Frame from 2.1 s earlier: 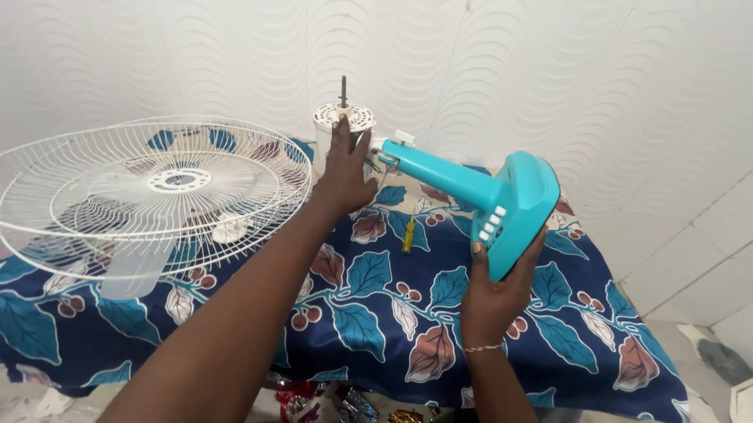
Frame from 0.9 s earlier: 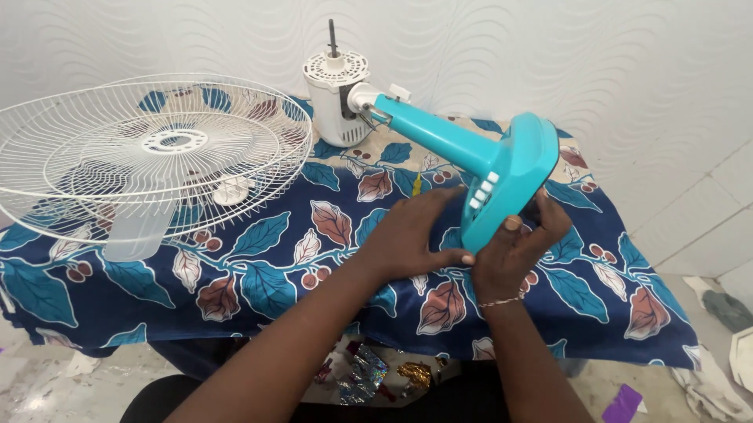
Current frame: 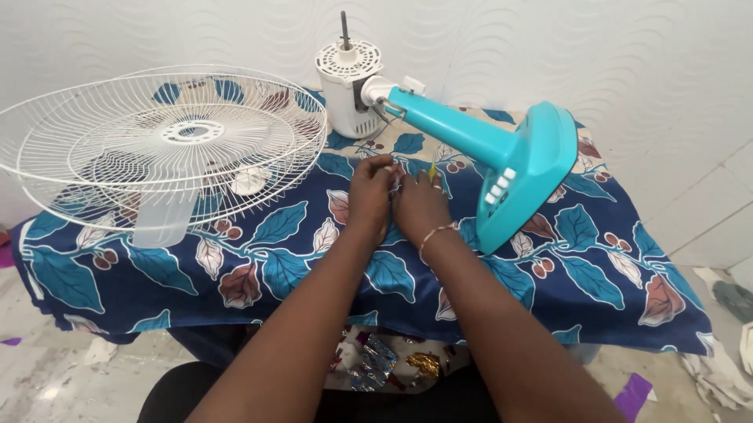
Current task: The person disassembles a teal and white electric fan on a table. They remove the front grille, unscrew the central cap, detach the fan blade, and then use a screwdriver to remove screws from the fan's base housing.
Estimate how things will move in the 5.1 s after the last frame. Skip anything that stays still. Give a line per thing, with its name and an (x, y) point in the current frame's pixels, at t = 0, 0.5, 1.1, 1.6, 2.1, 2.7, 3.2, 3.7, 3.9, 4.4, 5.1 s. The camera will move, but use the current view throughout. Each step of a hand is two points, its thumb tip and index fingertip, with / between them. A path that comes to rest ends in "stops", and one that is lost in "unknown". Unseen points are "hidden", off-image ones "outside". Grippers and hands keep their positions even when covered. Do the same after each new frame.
teal and white fan body: (468, 137) (468, 137) (468, 137) (469, 143) (488, 134) (482, 133) (519, 132) (573, 138) (583, 142) (568, 143) (514, 182)
yellow-handled screwdriver: (433, 170) (440, 145) (450, 109) (594, 99) (568, 103) (568, 115) (612, 129) (618, 143) (606, 141) (596, 130) (582, 103)
left hand: (391, 169)/(392, 158) (390, 183)/(395, 170) (395, 181)/(399, 171) (384, 95)/(348, 107) (390, 85)/(325, 95) (385, 90)/(319, 106) (416, 79)/(399, 75) (510, 77)/(500, 83) (524, 87)/(513, 91) (505, 97)/(496, 107) (448, 126)/(440, 127)
right hand: (399, 197)/(409, 183) (407, 188)/(411, 189) (438, 119)/(430, 120) (577, 95)/(559, 90) (560, 121)/(542, 122) (543, 130)/(539, 126) (589, 147)/(583, 139) (605, 169)/(598, 160) (589, 170)/(588, 154) (573, 164)/(576, 147) (560, 135)/(553, 126)

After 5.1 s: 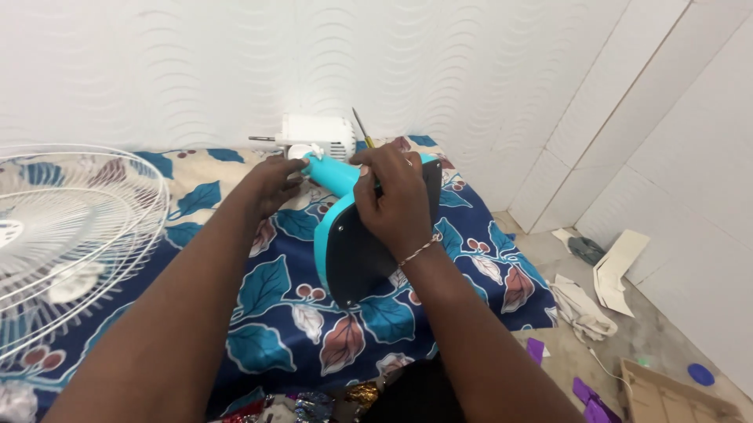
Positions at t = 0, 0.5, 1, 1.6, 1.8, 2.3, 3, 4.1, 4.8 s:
teal and white fan body: (351, 211) (340, 254) (253, 276) (233, 311) (234, 298) (237, 293) (233, 281) (279, 282) (283, 279)
yellow-handled screwdriver: (367, 140) (258, 174) (235, 181) (215, 159) (247, 158) (251, 161) (288, 156) (312, 154) (214, 139)
left hand: (306, 160)/(303, 161) (251, 159)/(268, 161) (219, 148)/(257, 184) (238, 185)/(252, 169) (239, 172)/(236, 163) (244, 170)/(245, 171) (265, 177)/(241, 170) (290, 171)/(255, 110) (292, 172)/(268, 140)
right hand: (364, 168)/(355, 161) (267, 207)/(252, 196) (220, 192)/(212, 145) (228, 200)/(198, 121) (242, 176)/(239, 131) (241, 170)/(243, 139) (273, 153)/(273, 129) (296, 148)/(303, 133) (219, 148)/(215, 119)

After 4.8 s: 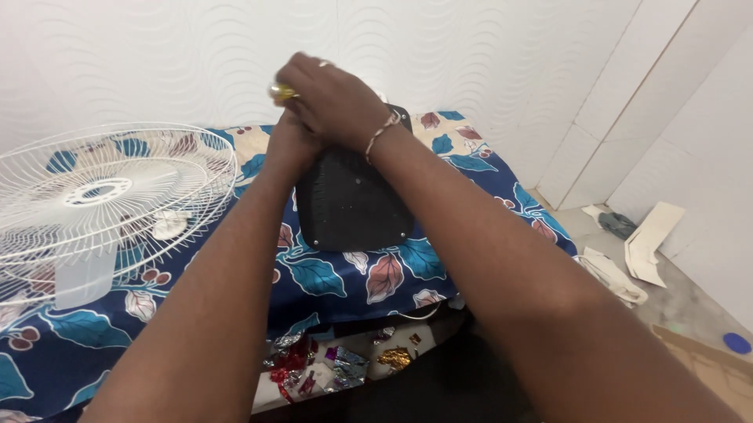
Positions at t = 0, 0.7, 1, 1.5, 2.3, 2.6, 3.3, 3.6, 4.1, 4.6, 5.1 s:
teal and white fan body: (353, 188) (346, 187) (342, 188) (339, 188) (340, 188) (339, 191) (338, 190) (346, 185) stops
yellow-handled screwdriver: (284, 93) (283, 75) (285, 82) (302, 93) (322, 89) (331, 90) (320, 105) (315, 106) stops
left hand: (338, 131)/(316, 105) (334, 121)/(319, 107) (323, 115)/(317, 103) (329, 118)/(307, 117) (333, 127)/(306, 122) (336, 132)/(308, 125) (333, 135)/(309, 118) (340, 135)/(311, 119) stops
right hand: (287, 101)/(285, 75) (286, 96)/(271, 42) (276, 108)/(274, 46) (293, 110)/(299, 55) (311, 102)/(328, 52) (318, 99)/(342, 52) (304, 106)/(327, 92) (311, 108)/(315, 97) (310, 110)/(316, 104) stops

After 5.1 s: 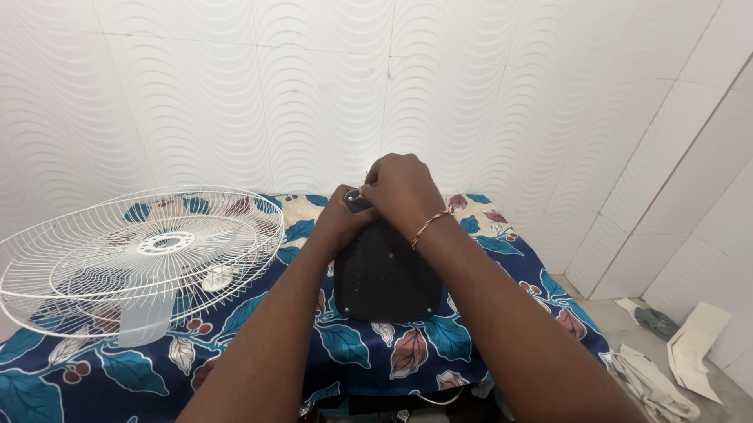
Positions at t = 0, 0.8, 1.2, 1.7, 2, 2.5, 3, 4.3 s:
yellow-handled screwdriver: (364, 192) (360, 181) (347, 186) (362, 189) (353, 178) (351, 180) hidden (354, 199)
left hand: (383, 210)/(362, 199) (380, 204)/(373, 196) (376, 202)/(372, 192) (375, 199)/(374, 197) (381, 208)/(369, 184) (376, 201)/(372, 185) (381, 200)/(377, 186) (381, 202)/(379, 187)
right hand: (365, 191)/(371, 185) (341, 189)/(354, 180) (341, 188)/(343, 171) (351, 194)/(350, 173) (349, 189)/(335, 153) (347, 195)/(339, 176) (357, 200)/(346, 166) (342, 206)/(339, 173)

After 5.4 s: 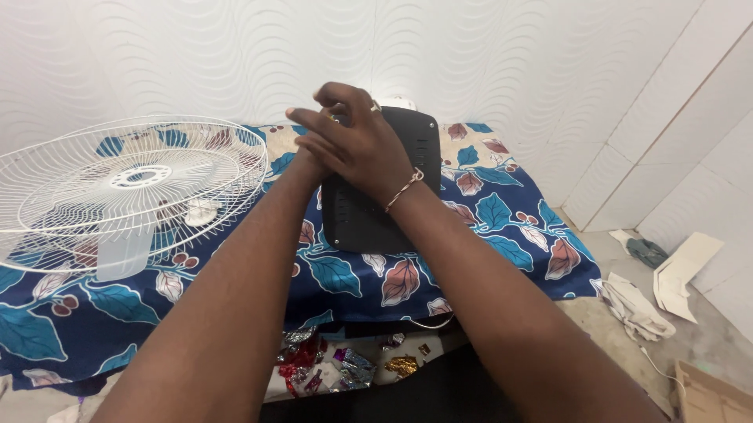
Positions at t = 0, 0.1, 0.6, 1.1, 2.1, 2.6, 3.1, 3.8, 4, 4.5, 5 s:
teal and white fan body: (372, 200) (372, 199) (373, 197) (370, 200) (363, 195) (362, 194) (362, 185) stops
yellow-handled screwdriver: hidden hidden hidden hidden hidden hidden (373, 75) (371, 92) stops
left hand: (370, 128)/(368, 110) (367, 128)/(366, 113) (366, 128)/(366, 102) (365, 131)/(366, 113) (365, 128)/(367, 108) (364, 135)/(363, 110) (355, 130)/(330, 105) (329, 124)/(330, 117) (330, 122)/(325, 114) (337, 116)/(322, 116) (304, 135)/(293, 141)
right hand: (311, 136)/(293, 112) (311, 133)/(287, 110) (320, 130)/(300, 98) (328, 133)/(307, 101) (315, 126)/(309, 102) (320, 128)/(300, 94) (367, 99)/(347, 60) (363, 116)/(353, 106) stops

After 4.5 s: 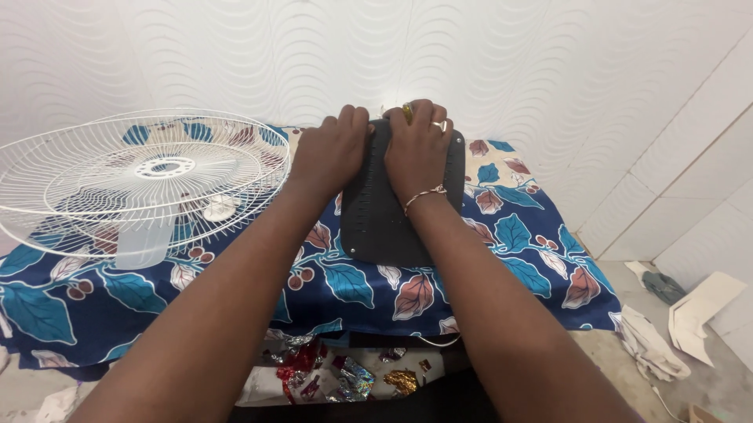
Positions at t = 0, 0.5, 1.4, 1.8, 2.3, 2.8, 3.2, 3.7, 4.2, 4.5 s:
teal and white fan body: (389, 200) (388, 197) (388, 195) (386, 196) (390, 200) (397, 204) (399, 198) (406, 199) stops
yellow-handled screwdriver: (408, 109) (408, 110) (413, 114) (412, 116) (415, 117) (445, 121) (470, 125) (505, 130) (508, 136) (468, 182)
left hand: (371, 128)/(356, 127) (336, 144)/(323, 148) (295, 208)/(295, 215) (303, 204)/(301, 205) (378, 134)/(381, 116) (424, 124)/(408, 94) (432, 118)/(409, 104) (424, 141)/(446, 118) (441, 158)/(444, 130) (438, 158)/(443, 127)
right hand: (397, 126)/(391, 117) (401, 127)/(392, 116) (402, 130)/(393, 115) (401, 131)/(392, 117) (401, 133)/(398, 118) (411, 124)/(422, 118) (427, 136)/(420, 107) (495, 120)/(506, 102) (504, 128)/(525, 118) (471, 182)/(489, 179)

